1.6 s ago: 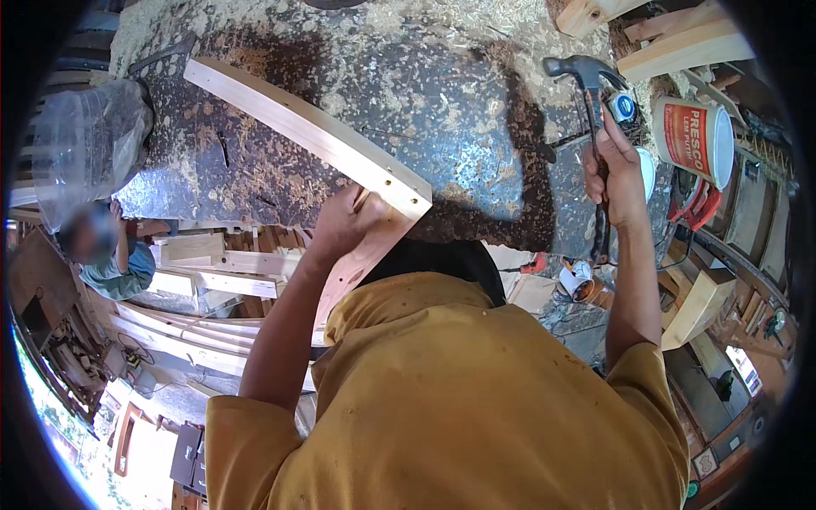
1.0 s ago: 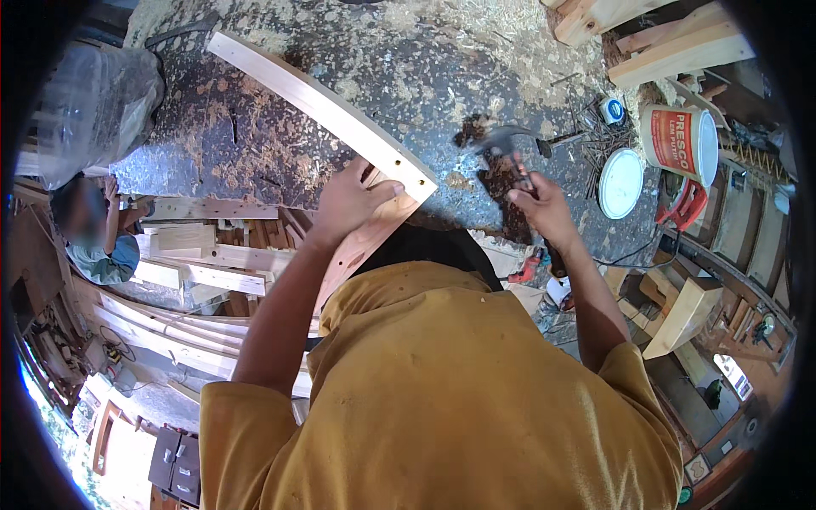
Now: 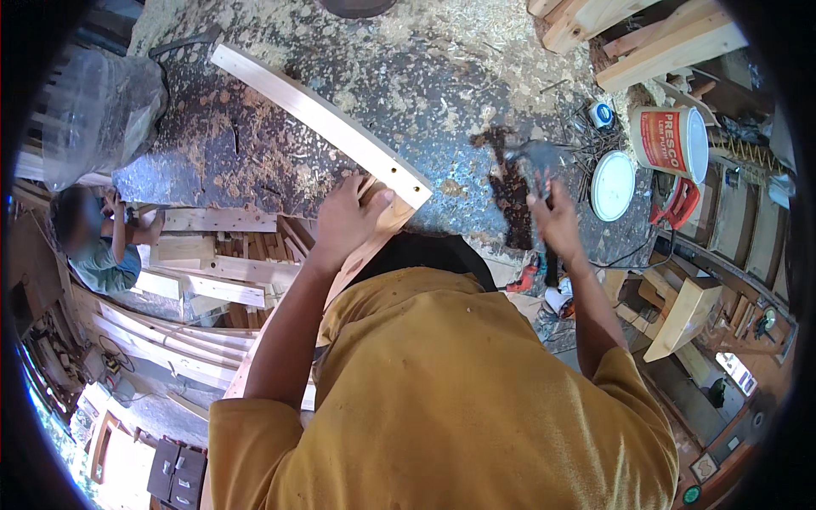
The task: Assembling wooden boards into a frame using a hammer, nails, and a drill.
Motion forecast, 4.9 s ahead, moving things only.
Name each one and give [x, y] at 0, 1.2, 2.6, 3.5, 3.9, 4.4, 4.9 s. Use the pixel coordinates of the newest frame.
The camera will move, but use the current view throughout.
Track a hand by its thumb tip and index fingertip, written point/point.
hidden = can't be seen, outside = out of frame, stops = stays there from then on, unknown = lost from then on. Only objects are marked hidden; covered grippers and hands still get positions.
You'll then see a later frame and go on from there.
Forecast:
L-shaped wooden frame: [372, 157] [379, 134] [386, 156] [403, 179] [399, 199] [416, 186] [416, 186]
claw hammer: [546, 194] [446, 188] [552, 164] [469, 291] [461, 285] [446, 279] [494, 271]
left hand: [399, 199]/[370, 178] [401, 225]/[374, 175] [396, 230]/[414, 203] [418, 177]/[398, 136] [416, 175]/[408, 139] [391, 125]/[383, 126] [497, 99]/[490, 99]
right hand: [536, 197]/[537, 192] [448, 187]/[430, 155] [537, 173]/[541, 180] [471, 280]/[458, 293] [460, 265]/[443, 278] [440, 267]/[431, 277] [479, 269]/[483, 271]

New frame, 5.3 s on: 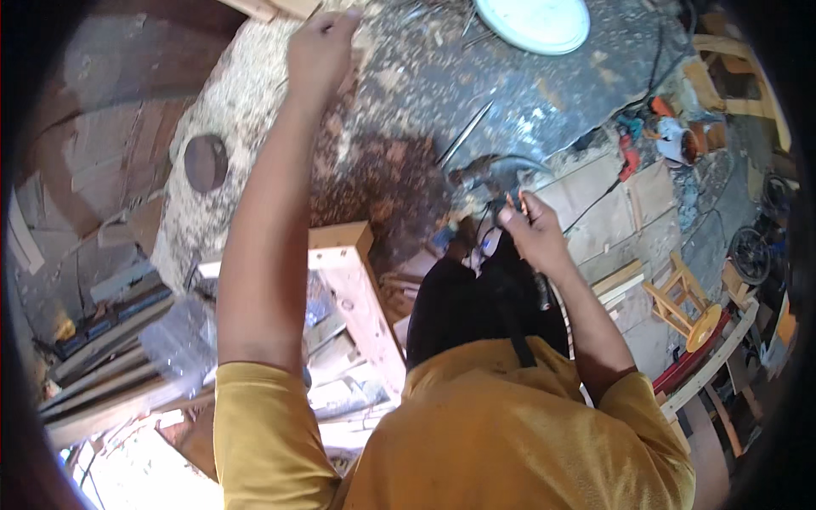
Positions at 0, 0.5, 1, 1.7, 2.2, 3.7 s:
L-shaped wooden frame: [334, 252] [334, 252] [313, 314] [289, 337] [318, 249] [312, 258]
claw hammer: [519, 210] [473, 281] [446, 298] [396, 327] [485, 130] [407, 136]
metal punch with flat round head: [464, 135] [464, 135] [464, 135] [464, 135] hidden [296, 188]
left hand: [351, 32]/[347, 46] [303, 268]/[316, 276] [298, 311]/[315, 289] [311, 342]/[304, 312] [325, 253]/[338, 257] [300, 213]/[302, 202]
right hand: [504, 217]/[505, 217] [471, 279]/[478, 296] [429, 284]/[446, 309] [383, 319]/[411, 334] [491, 150]/[488, 125] [393, 166]/[401, 150]

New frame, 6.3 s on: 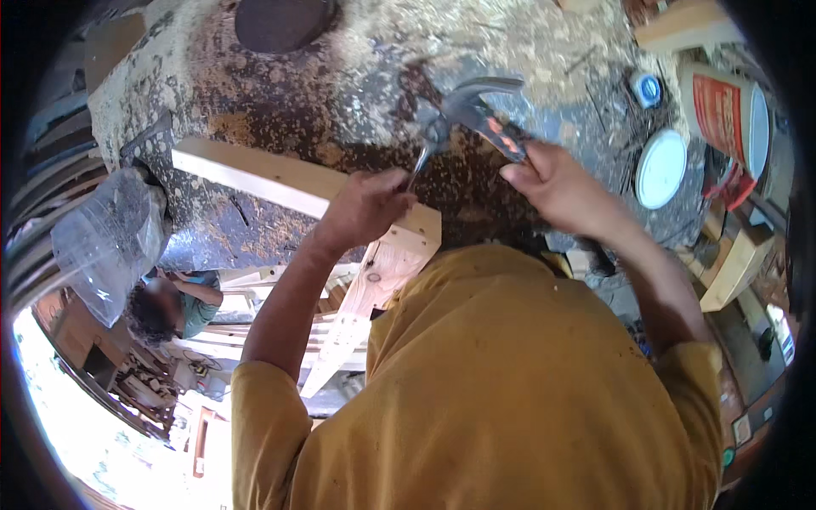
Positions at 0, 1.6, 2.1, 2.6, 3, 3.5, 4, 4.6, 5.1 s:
L-shaped wooden frame: [398, 240] [398, 240] [398, 240] [398, 240] [398, 240] [386, 269] [382, 261] [389, 350] [345, 328]
claw hammer: [510, 144] [736, 196] [757, 200] [645, 184] [561, 152] [552, 168] [558, 213] stops
metal punch with flat round head: [422, 159] [447, 175] [450, 177] [446, 184] [448, 173] hidden hidden hidden hidden
left hand: [408, 197]/[402, 198] [437, 211]/[433, 211] [439, 213]/[430, 212] [437, 222]/[423, 219] [459, 188]/[457, 190] [418, 293]/[382, 280] [365, 308]/[338, 291] [369, 360]/[339, 360] [368, 291]/[352, 287]
right hand: [554, 96]/[549, 120] [718, 135]/[704, 130] [770, 139]/[768, 152] [670, 144]/[663, 154] [554, 154]/[565, 158] [529, 103]/[532, 117] [478, 178]/[483, 150] [216, 279]/[239, 257] [220, 353]/[225, 297]

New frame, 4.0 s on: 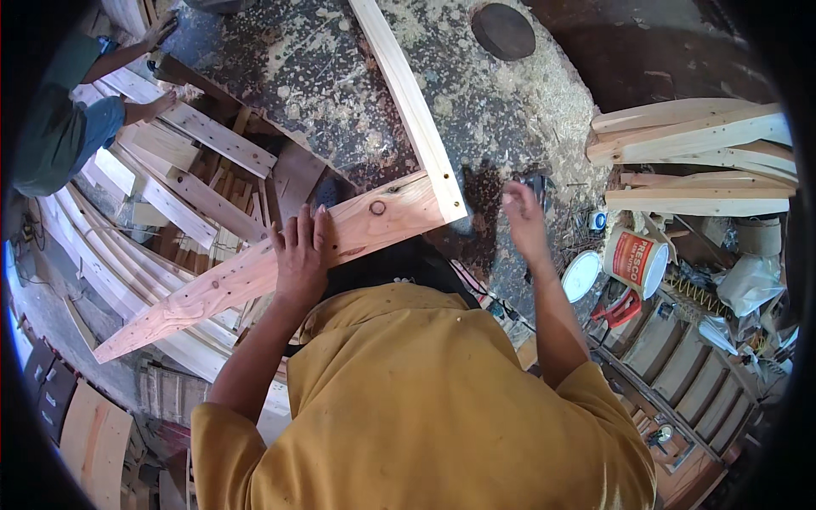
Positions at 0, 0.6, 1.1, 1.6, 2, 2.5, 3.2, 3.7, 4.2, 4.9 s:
L-shaped wooden frame: [402, 207] [408, 254] [412, 191] [403, 182] [405, 169] [401, 164] [305, 111] [352, 138] [342, 125] [350, 115]
left hand: [318, 252]/[320, 210] [311, 302]/[305, 267] [367, 223]/[336, 216] [355, 201]/[345, 186] [342, 205]/[350, 184] [345, 198]/[347, 183] [391, 166]/[369, 159] [408, 165]/[399, 139] [400, 161]/[389, 143] [368, 151]/[372, 133]
right hand: [509, 195]/[514, 185] [435, 50]/[390, 70] [474, 64]/[392, 64] [757, 342]/[533, 273] [723, 346]/[533, 277] [687, 35]/[408, 51] outside/[326, 60] [487, 176]/[451, 118] [525, 254]/[534, 247] [518, 232]/[525, 225]

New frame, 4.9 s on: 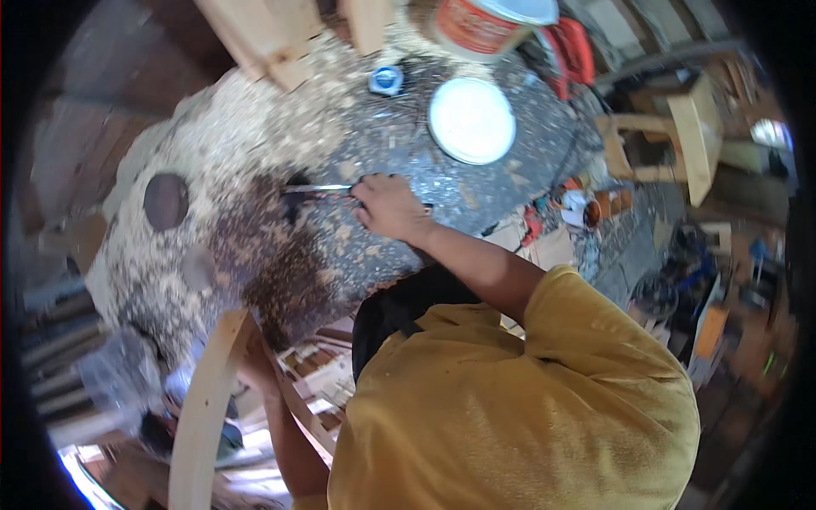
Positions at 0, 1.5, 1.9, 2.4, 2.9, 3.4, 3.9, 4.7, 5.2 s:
L-shaped wooden frame: [227, 351] [262, 326] [239, 344] [262, 373] [288, 401] [288, 315] [298, 330] stops
red corded drill: [532, 223] [532, 223] [532, 223] [540, 222] [535, 261] [596, 248] [392, 163] [292, 193] [285, 202]
left hand: [256, 337]/[244, 330] [262, 329]/[272, 327] [225, 338]/[225, 341] [291, 361]/[278, 364] [328, 421]/[320, 431] [294, 337]/[302, 341] [268, 304]/[256, 289] [298, 244]/[303, 223] [298, 246]/[302, 225]
right hand: [364, 212]/[363, 196] [538, 308]/[535, 307] [541, 279]/[542, 280] [520, 243]/[526, 245] [528, 296]/[528, 301] [591, 281]/[596, 263] [468, 168]/[458, 139] [371, 154]/[348, 132] [318, 178]/[319, 163]

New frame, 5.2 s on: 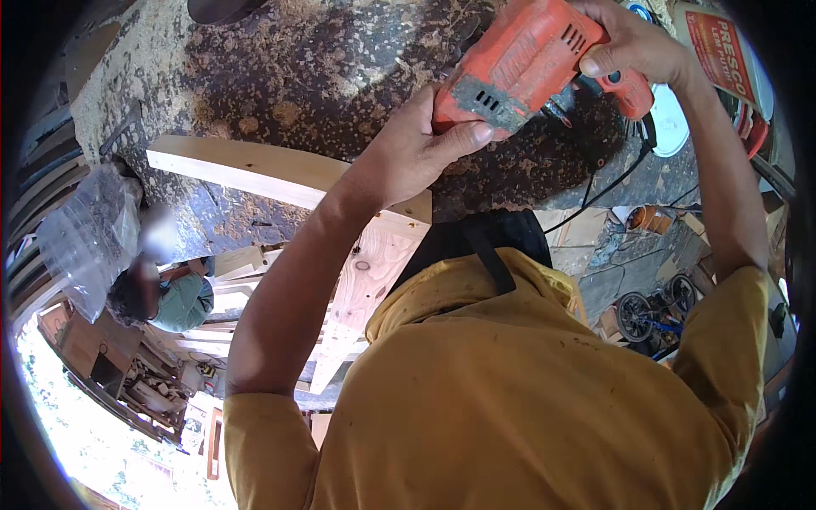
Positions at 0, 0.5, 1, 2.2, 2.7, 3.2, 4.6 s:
L-shaped wooden frame: [389, 229] [356, 202] stops
red corded drill: [523, 64] [505, 59] [508, 58] [501, 68] [498, 72] [501, 85] [493, 90]
left hand: [493, 131]/[491, 100] [363, 231]/[356, 227] [370, 220]/[382, 209] [373, 220]/[384, 214] unknown
right hand: [574, 68]/[552, 41] [575, 56]/[539, 50] [579, 69]/[535, 39] [565, 68]/[518, 30] [562, 70]/[516, 38] [564, 82]/[519, 38] [555, 92]/[507, 49]

